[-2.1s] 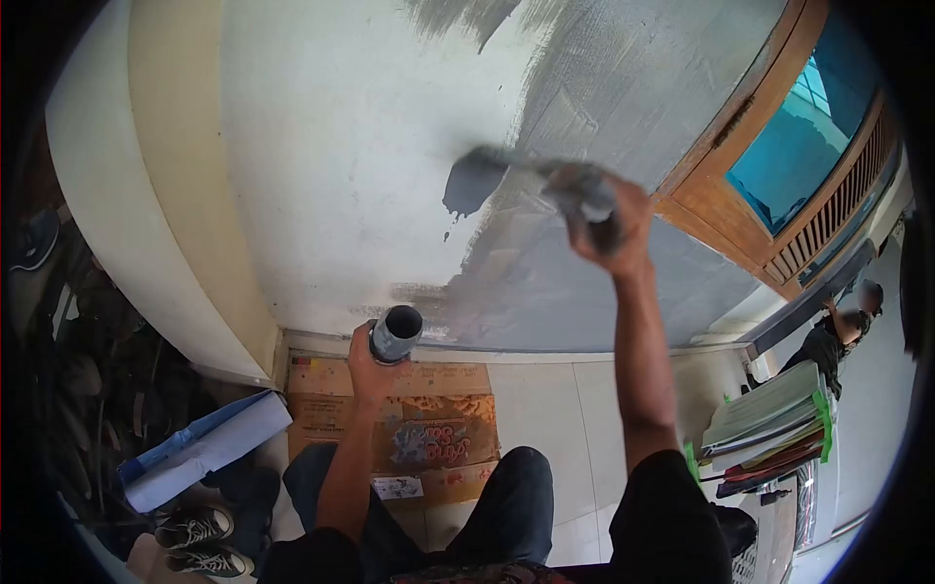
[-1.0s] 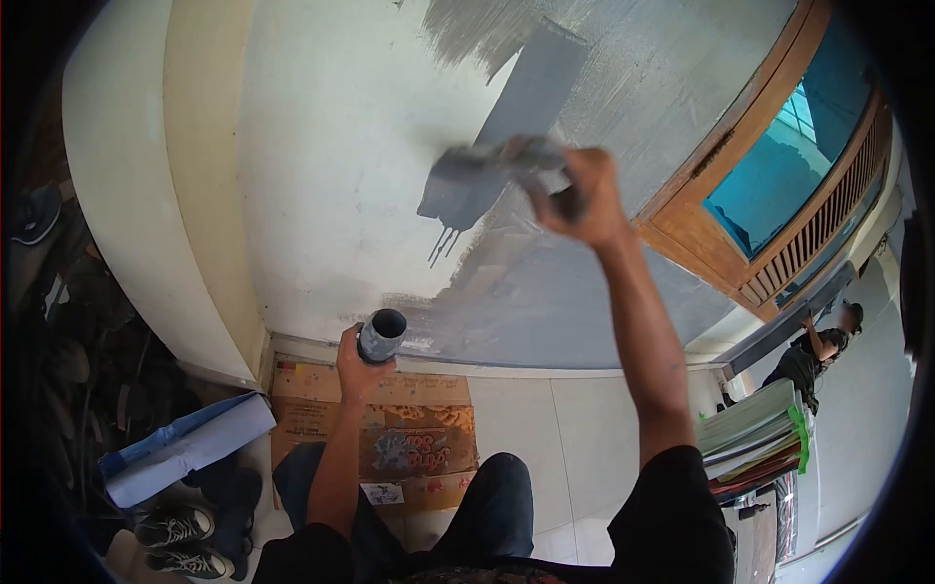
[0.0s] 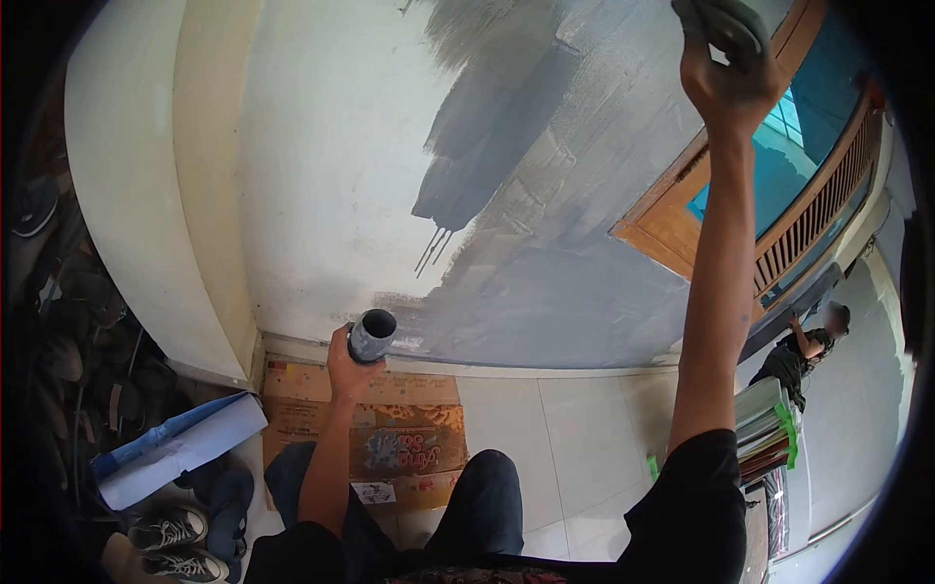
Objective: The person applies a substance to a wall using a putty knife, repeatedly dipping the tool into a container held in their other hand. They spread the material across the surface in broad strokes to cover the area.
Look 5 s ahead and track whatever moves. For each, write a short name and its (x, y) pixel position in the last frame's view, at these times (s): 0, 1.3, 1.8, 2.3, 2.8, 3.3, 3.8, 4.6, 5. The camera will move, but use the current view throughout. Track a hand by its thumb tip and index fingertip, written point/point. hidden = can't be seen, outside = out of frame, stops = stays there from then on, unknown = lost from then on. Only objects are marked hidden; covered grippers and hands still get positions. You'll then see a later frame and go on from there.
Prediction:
gray paint-covered brush: (704, 15) (507, 252) (443, 317) (444, 323) (504, 232) (437, 271) (440, 284) (445, 275) (433, 251)
gray paint cup: (371, 336) (355, 329) (355, 327) (351, 327) (350, 328) (347, 327) (336, 321) (326, 317) (318, 316)
left hand: (380, 358)/(355, 324) (370, 349)/(341, 319) (371, 349)/(341, 320) (368, 347)/(336, 319) (366, 345)/(333, 316) (365, 346)/(333, 319) (353, 340)/(321, 315) (344, 336)/(312, 312) (339, 335)/(307, 311)
right hand: (675, 2)/outside (510, 272)/(512, 266) (448, 329)/(440, 316) (450, 340)/(444, 328) (519, 251)/(532, 237) (454, 287)/(447, 271) (446, 307)/(446, 288) (453, 298)/(460, 277) (439, 263)/(435, 253)

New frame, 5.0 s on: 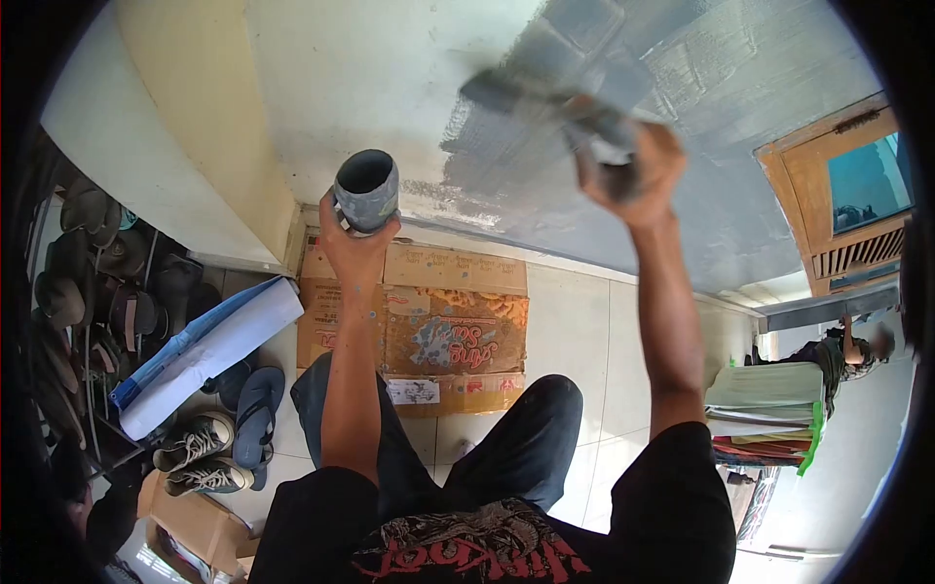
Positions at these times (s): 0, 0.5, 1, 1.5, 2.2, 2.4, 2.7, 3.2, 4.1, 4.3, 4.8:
gray paint-covered brush: (562, 107) (524, 149) hidden (452, 170) (414, 252) (427, 217) (512, 233) (485, 294) (456, 272) (481, 264) (474, 276)
gray paint cup: (365, 190) (364, 191) (371, 190) (335, 190) (329, 189) (331, 190) (333, 191) (354, 190) (396, 197) stops
left hand: (394, 215)/(349, 183) (392, 214)/(343, 183) (398, 213)/(352, 179) (366, 212)/(319, 185) (359, 209)/(312, 187) (363, 211)/(313, 187) (367, 213)/(316, 188) (390, 214)/(337, 187) (425, 224)/(380, 188) stops
right hand: (567, 128)/(569, 110) (543, 177)/(545, 156) unknown

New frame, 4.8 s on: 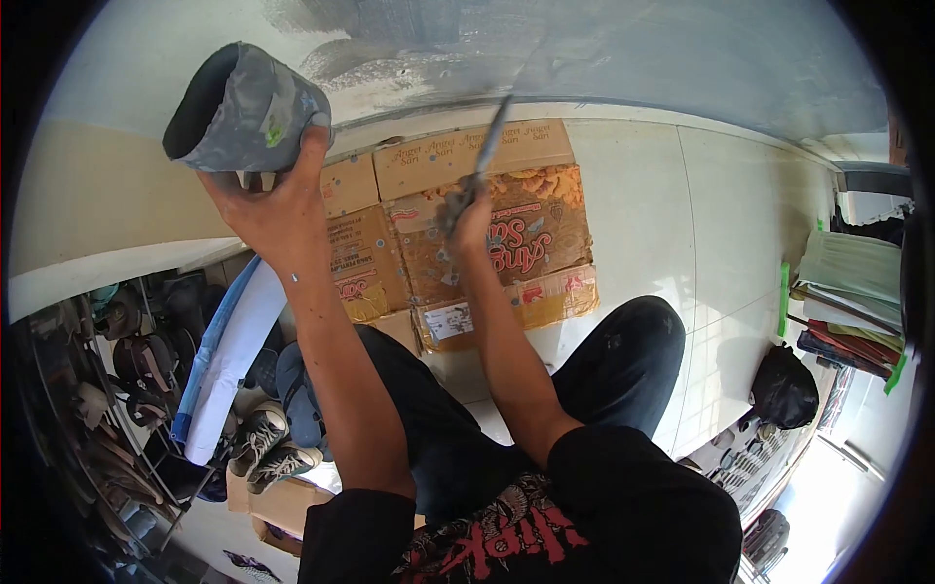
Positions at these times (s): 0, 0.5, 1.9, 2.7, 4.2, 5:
gray paint-covered brush: (484, 158) (411, 167) hidden (341, 160) (527, 128) (579, 120)
gray paint cup: (245, 111) (245, 115) (200, 140) (188, 154) (193, 147) (205, 140)
left hand: (316, 122)/(227, 117) (311, 123)/(225, 116) (265, 137)/(186, 146) (247, 142)/(177, 155) (257, 137)/(181, 148) (264, 133)/(191, 141)
right hand: (474, 176)/(461, 190) (413, 183)/(404, 199) (300, 222)/(300, 241) (352, 177)/(348, 197) (521, 143)/(502, 157) (575, 133)/(552, 140)

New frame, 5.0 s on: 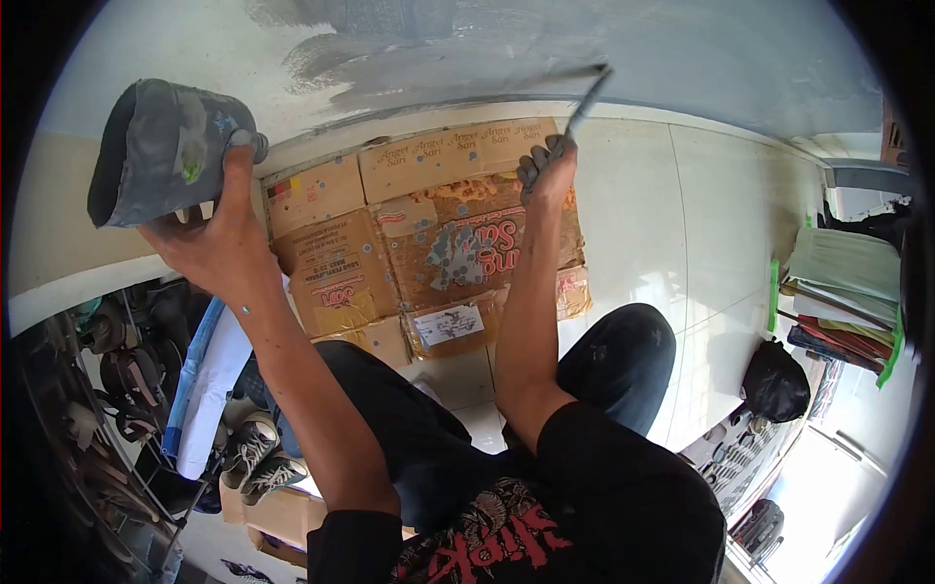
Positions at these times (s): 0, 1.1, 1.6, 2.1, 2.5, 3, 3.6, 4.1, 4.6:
gray paint-covered brush: (574, 120) (299, 157) (457, 93) (444, 138) (319, 115) (542, 98) (261, 157) (447, 21) (585, 23)
gray paint cup: (174, 152) (186, 139) (170, 143) (158, 156) (159, 154) (142, 173) (106, 232) (111, 211) (101, 250)
left hand: (237, 142)/(159, 152) (257, 130)/(165, 139) (235, 130)/(149, 151) (220, 142)/(140, 163) (220, 142)/(138, 164) (197, 159)/(123, 189) (149, 204)/(88, 245) (152, 182)/(99, 218) (130, 229)/(91, 262)
right hand: (570, 133)/(545, 140) (303, 212)/(299, 207) (454, 119)/(434, 143) (435, 175)/(409, 187) (305, 177)/(320, 161) (523, 137)/(496, 148) (273, 204)/(271, 213) (422, 66)/(408, 89) (571, 100)/(529, 109)

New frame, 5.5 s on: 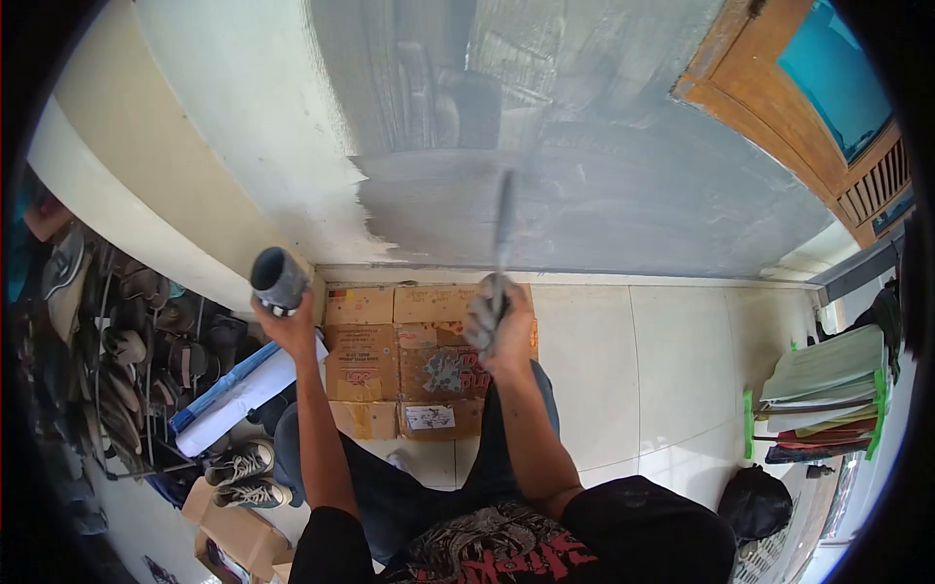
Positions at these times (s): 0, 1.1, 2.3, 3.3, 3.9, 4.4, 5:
gray paint-covered brush: (501, 245) (586, 200) (292, 168) (228, 187) (237, 178) (244, 184) (334, 155)
gray paint cup: (279, 279) (431, 383) (404, 394) (396, 380) stops
left hand: (304, 288)/(263, 282) (443, 402)/(421, 372) (413, 412)/(391, 378) (405, 399)/(384, 365) stops
right hand: (505, 276)/(490, 292) (583, 222)/(564, 225) (323, 202)/(333, 193) (248, 205)/(262, 198) (259, 198)/(274, 191) (258, 199)/(272, 192) (359, 189)/(379, 178)

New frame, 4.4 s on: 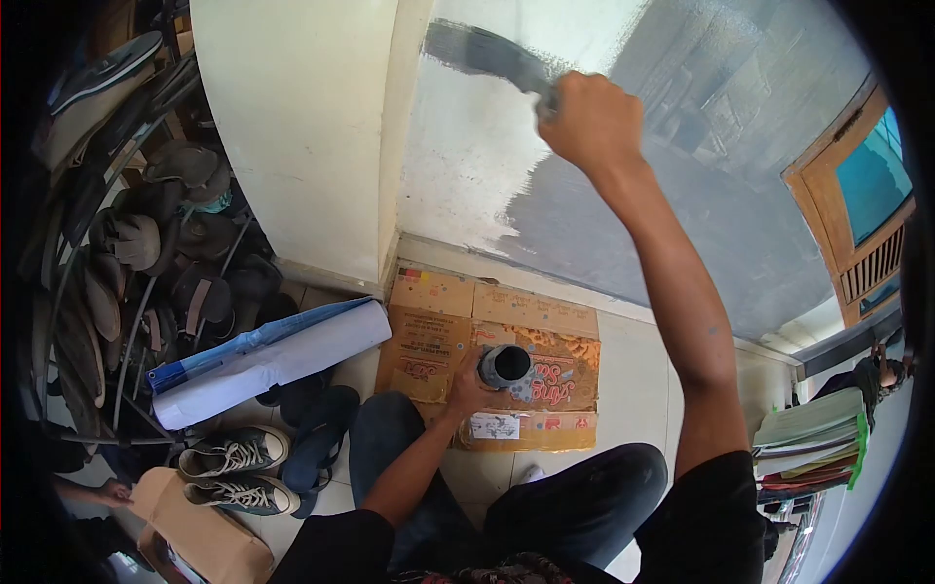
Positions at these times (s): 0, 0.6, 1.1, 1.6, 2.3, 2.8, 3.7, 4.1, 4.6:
gray paint-covered brush: (535, 77) (629, 113) (568, 90) (603, 128) (762, 222) (762, 203) (766, 204) (664, 123) (558, 69)
right hand: (553, 101)/(565, 105) (648, 152)/(661, 152) (584, 127)/(594, 125) (625, 170)/(630, 165) (768, 257)/(772, 257) (767, 233)/(770, 229) (764, 226)/(766, 221) (649, 166)/(648, 160) (536, 123)/(537, 119)

